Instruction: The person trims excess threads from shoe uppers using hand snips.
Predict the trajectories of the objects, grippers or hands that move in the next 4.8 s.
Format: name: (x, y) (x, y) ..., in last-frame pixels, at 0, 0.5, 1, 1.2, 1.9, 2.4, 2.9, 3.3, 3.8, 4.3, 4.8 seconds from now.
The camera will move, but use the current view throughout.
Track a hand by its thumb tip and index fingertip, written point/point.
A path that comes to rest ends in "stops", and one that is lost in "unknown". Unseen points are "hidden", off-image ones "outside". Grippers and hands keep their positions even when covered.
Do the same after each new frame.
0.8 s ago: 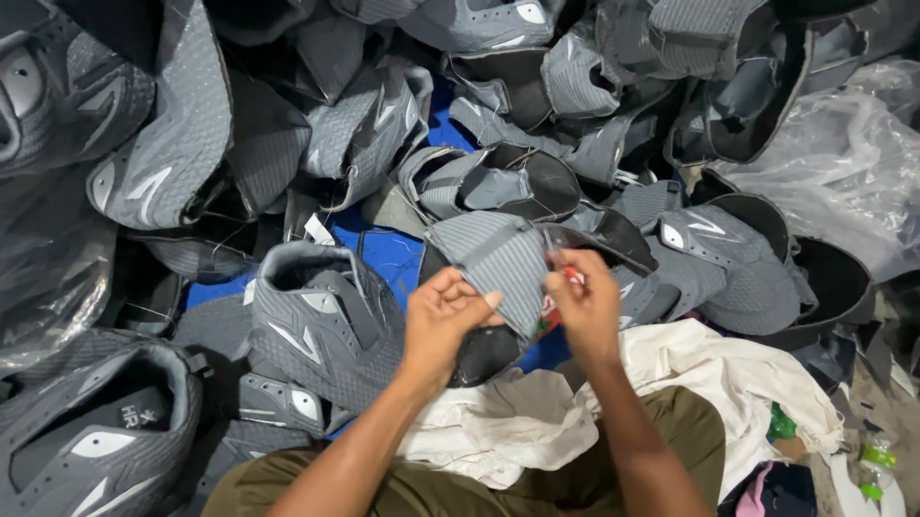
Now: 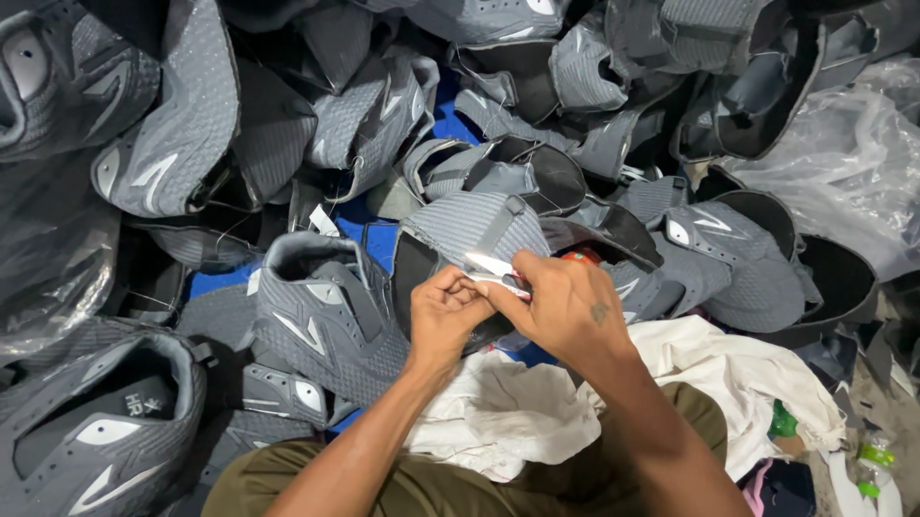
gray shoe upper: (469, 258) (461, 257) (462, 257) (462, 254) (447, 242) (472, 286) (452, 287) (461, 286) (493, 274) (500, 254) (480, 238)
red-handled thread snips: (503, 276) (515, 280) (492, 277) (502, 284) (524, 298) (546, 274) (560, 261) (557, 281) (579, 264) (593, 256) (537, 241)
left hand: (496, 298)/(485, 286) (491, 287)/(481, 272) (489, 291)/(481, 270) (487, 288)/(479, 267) (426, 243)/(436, 235) (515, 304)/(471, 237) (489, 312)/(451, 244) (495, 311)/(455, 242) (346, 220)/(336, 224) (451, 266)/(454, 248) (444, 261)/(446, 239)
right hand: (484, 289)/(524, 287) (496, 284)/(522, 294) (475, 288)/(513, 285) (484, 285)/(513, 291) (492, 309)/(501, 260) (517, 261)/(519, 256) (529, 261)/(524, 264) (520, 291)/(530, 265) (547, 278)/(548, 283) (568, 260)/(578, 275) (508, 254)/(524, 236)

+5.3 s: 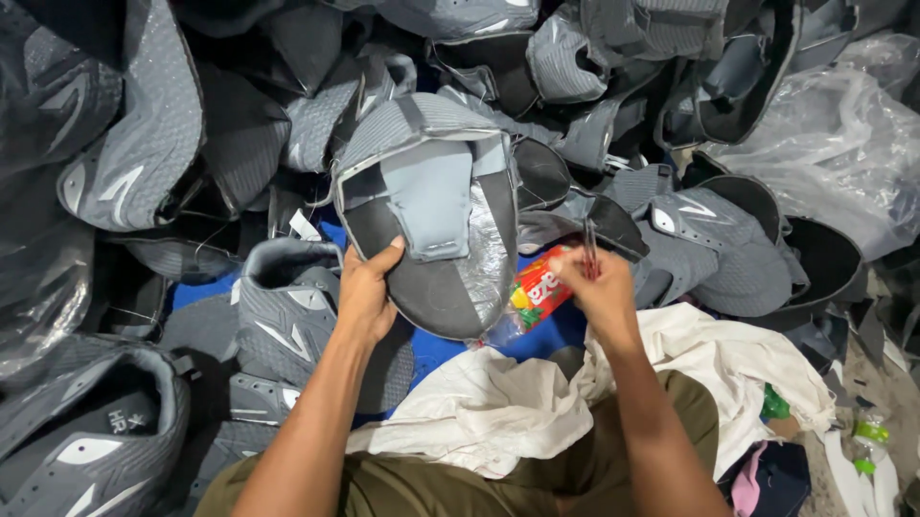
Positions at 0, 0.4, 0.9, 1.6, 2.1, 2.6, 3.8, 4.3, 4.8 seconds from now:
gray shoe upper: (427, 215) (446, 230) (417, 208) (447, 211) (462, 221) (459, 217) (466, 331) (456, 283) (492, 271)
red-handled thread snips: (589, 256) (544, 240) (501, 307) (515, 274) (539, 250) (581, 275) (577, 262) (578, 257) (605, 259)
left hand: (402, 241)/(399, 223) (416, 250)/(414, 233) (415, 251)/(408, 219) (438, 281)/(432, 219) (442, 290)/(446, 229) (432, 290)/(434, 222) (409, 268)/(414, 249) (366, 224)/(405, 210) (338, 219)/(354, 218)
right hand: (556, 265)/(563, 260) (522, 256)/(519, 222) (483, 312)/(461, 304) (506, 278)/(518, 260) (535, 259)/(553, 243) (545, 290)/(549, 272) (539, 278)/(535, 253) (538, 277)/(530, 247) (562, 274)/(563, 257)

